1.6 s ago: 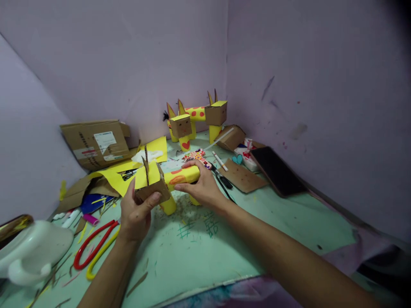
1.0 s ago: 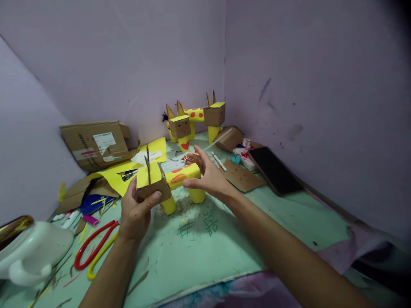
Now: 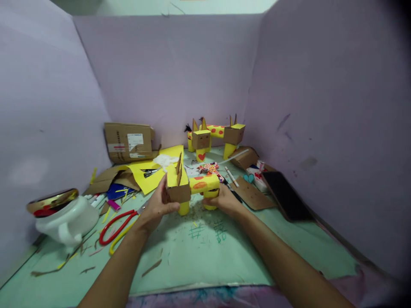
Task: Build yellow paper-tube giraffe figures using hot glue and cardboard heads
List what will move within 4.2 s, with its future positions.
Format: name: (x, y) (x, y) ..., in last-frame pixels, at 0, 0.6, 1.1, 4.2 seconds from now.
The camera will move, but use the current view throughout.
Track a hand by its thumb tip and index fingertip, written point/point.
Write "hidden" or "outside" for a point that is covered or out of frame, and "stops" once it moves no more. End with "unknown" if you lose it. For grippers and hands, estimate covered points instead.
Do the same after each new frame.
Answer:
left hand: (183, 204)/(178, 174) (186, 213)/(187, 201) (184, 217)/(187, 208) (178, 160)/(177, 157)

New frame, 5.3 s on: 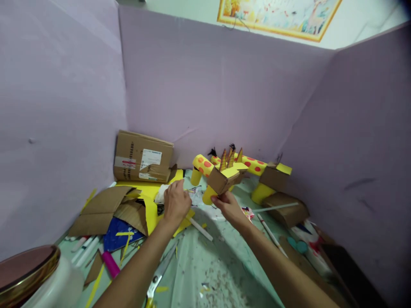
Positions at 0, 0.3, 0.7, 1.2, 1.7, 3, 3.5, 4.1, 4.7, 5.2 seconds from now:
yellow paper-tube giraffe with cardboard head: (215, 176) (238, 193) (232, 204) (229, 209) (228, 209) (231, 212) (227, 212) (232, 216) stops
left hand: (185, 194)/(185, 182) (197, 205)/(193, 184) (215, 222)/(211, 207) (211, 226)/(211, 210) (209, 225)/(208, 207) (217, 227)/(211, 215) (217, 230)/(211, 221) (222, 229)/(215, 214) (222, 228)/(214, 219) (221, 227)/(214, 217)
right hand: (211, 197)/(210, 191) (248, 224)/(237, 206) (249, 231)/(242, 217) (241, 233)/(240, 214) (240, 232)/(239, 212) (245, 240)/(249, 212) (233, 222)/(215, 194) (225, 220)/(218, 212) (225, 220)/(218, 213) (225, 221)/(214, 209)

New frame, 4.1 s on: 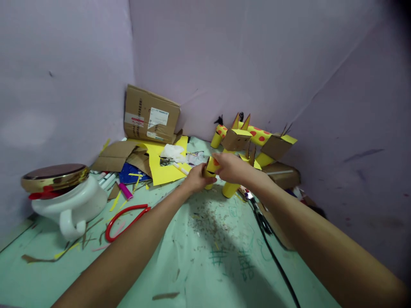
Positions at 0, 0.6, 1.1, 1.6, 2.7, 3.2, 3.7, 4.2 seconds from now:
yellow paper-tube giraffe with cardboard head: (226, 171) (227, 173) (228, 173) (231, 172) (225, 184) (221, 189) (227, 178) (226, 182)
left hand: (216, 181)/(212, 170) (216, 180)/(210, 174) (215, 179)/(210, 172) (214, 183)/(211, 167) (217, 197)/(212, 188) (210, 208)/(207, 196) (220, 200)/(209, 189) (220, 203)/(210, 189)
right hand: (220, 172)/(214, 166) (220, 172)/(215, 167) (219, 173)/(212, 164) (248, 201)/(245, 201) (234, 200)/(233, 188) (229, 206)/(228, 196) (234, 201)/(229, 196) (230, 207)/(228, 202)

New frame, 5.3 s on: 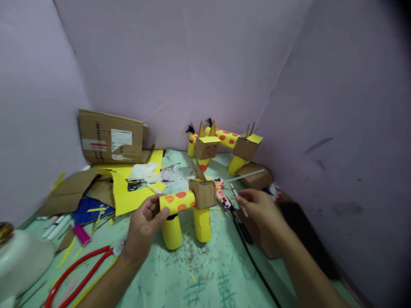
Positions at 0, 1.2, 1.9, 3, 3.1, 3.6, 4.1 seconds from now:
floral-patterned hot glue gun: (221, 193) hidden (214, 231) (210, 237) (207, 238) (204, 240) (203, 242)
left hand: (173, 206)/(167, 195) (167, 206)/(162, 197) (172, 210)/(166, 201) (173, 212)/(167, 201) (173, 212)/(167, 202) (170, 211)/(167, 204) (172, 211)/(167, 205)

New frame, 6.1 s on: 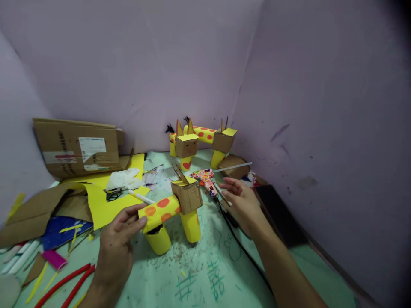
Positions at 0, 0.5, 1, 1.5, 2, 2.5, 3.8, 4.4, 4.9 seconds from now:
yellow paper-tube giraffe with cardboard head: (173, 208) (173, 207) (173, 209) (180, 215) (182, 218) (180, 220) (178, 219) (175, 217) (181, 207)
left hand: (149, 213)/(144, 206) (148, 214)/(144, 206) (149, 220)/(146, 208) (165, 258)/(159, 217) (168, 244)/(163, 225) (156, 240)/(154, 213) (167, 248)/(160, 224) (167, 250)/(160, 225) (170, 222)/(167, 203)
right hand: (222, 192)/(222, 180) (208, 192)/(207, 175) (195, 211)/(194, 181) (193, 227)/(193, 192) (189, 240)/(191, 199) (190, 240)/(190, 198) (198, 251)/(191, 193) (202, 249)/(188, 208) (191, 247)/(192, 221)

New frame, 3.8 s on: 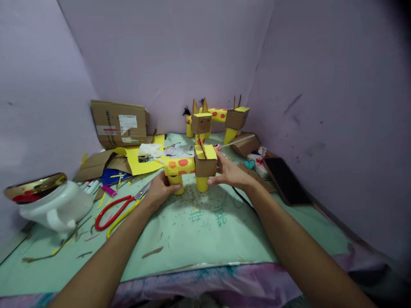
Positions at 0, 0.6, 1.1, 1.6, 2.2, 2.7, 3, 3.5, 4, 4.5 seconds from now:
yellow paper-tube giraffe with cardboard head: (193, 167) (190, 167) (195, 160) (199, 174) (205, 170) (207, 169) (206, 170) (208, 163) (191, 173) (175, 159)
left hand: (184, 186)/(179, 174) (184, 187)/(178, 175) (187, 171)/(184, 160) (193, 177)/(195, 169) (194, 181)/(193, 170) (196, 180)/(193, 167) (195, 181)/(189, 169) (165, 157)/(167, 150) (172, 179)/(175, 166) (166, 172)/(165, 162)
right hand: (207, 183)/(203, 149) (210, 187)/(201, 161) (202, 184)/(203, 169) (197, 198)/(198, 191) (198, 199)/(199, 192) (205, 203)/(204, 190) (210, 190)/(217, 166) (225, 155)/(217, 156) (209, 156)/(195, 169) (194, 180)/(203, 141)

